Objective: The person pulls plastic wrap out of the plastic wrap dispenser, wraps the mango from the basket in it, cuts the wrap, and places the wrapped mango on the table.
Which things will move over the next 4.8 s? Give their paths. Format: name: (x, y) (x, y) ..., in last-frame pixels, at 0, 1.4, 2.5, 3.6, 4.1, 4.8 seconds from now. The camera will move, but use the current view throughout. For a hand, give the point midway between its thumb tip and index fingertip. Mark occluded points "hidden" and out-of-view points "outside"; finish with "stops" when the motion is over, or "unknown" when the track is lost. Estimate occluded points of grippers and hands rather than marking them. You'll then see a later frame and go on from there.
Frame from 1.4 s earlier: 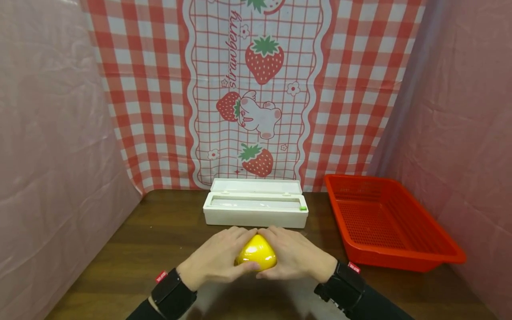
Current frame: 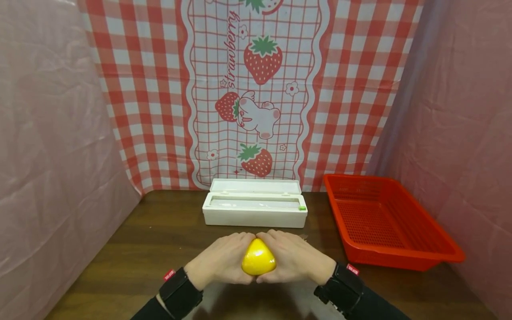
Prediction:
yellow mango in plastic wrap: (258, 256) (256, 242) (251, 228) (260, 237) (262, 242) (263, 246)
left hand: (262, 259) (256, 249) (255, 235) (262, 246) (263, 250) (265, 253)
right hand: (261, 256) (275, 237) (270, 230) (275, 220) stops

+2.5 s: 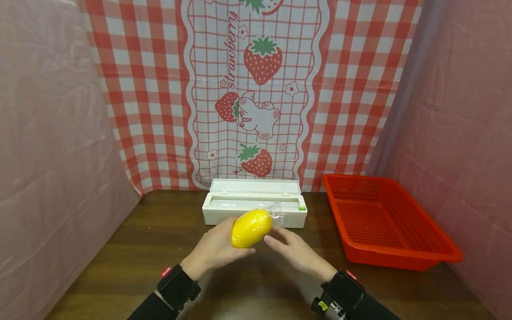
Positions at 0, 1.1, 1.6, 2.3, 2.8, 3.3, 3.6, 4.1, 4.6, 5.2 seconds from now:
yellow mango in plastic wrap: (251, 228) (260, 237) (262, 242) (263, 246) (262, 250) (261, 254) (262, 253) (261, 255) (263, 252) (261, 256)
left hand: (255, 235) (262, 246) (263, 250) (265, 253) stops
right hand: (270, 230) (275, 220) (276, 220) (274, 221) (270, 231) (267, 237) (268, 239) (263, 249) (267, 249) (268, 252)

